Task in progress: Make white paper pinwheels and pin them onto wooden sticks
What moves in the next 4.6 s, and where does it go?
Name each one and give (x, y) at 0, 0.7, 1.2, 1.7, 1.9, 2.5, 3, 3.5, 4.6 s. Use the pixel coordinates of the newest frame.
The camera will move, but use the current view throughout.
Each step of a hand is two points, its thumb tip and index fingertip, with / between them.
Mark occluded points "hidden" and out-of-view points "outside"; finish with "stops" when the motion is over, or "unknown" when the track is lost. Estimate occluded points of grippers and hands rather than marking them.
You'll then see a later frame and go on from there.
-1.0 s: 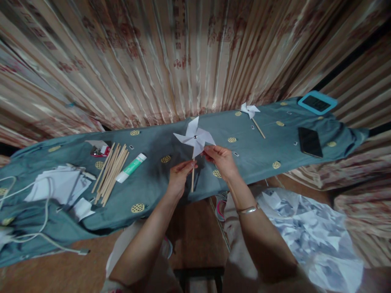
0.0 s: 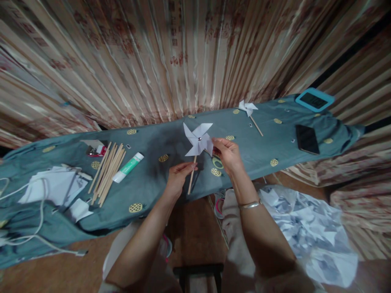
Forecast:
white paper pinwheel on wooden stick: (199, 142) (193, 141) (193, 141) (200, 143) (199, 143) (193, 141) (191, 139) (190, 139) (200, 144)
right hand: (211, 139)/(211, 144) (201, 143)/(202, 148) (212, 139)/(211, 151) (216, 137)/(216, 139) (215, 138)/(214, 141) (206, 141)/(208, 145) (200, 145)/(201, 149) (196, 146)/(198, 151) (220, 136)/(218, 140)

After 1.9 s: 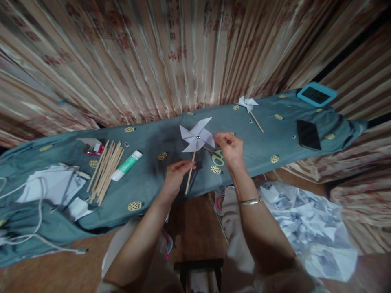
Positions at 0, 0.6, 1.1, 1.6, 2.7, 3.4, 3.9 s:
white paper pinwheel on wooden stick: (197, 140) (192, 138) (189, 136) (189, 136) (199, 141) (201, 144) (202, 144)
right hand: (214, 135)/(213, 138) (205, 137)/(207, 142) (198, 142)/(200, 146) (195, 143)/(196, 148) (219, 132)/(217, 137) (211, 135)/(211, 139) (211, 135)/(211, 139)

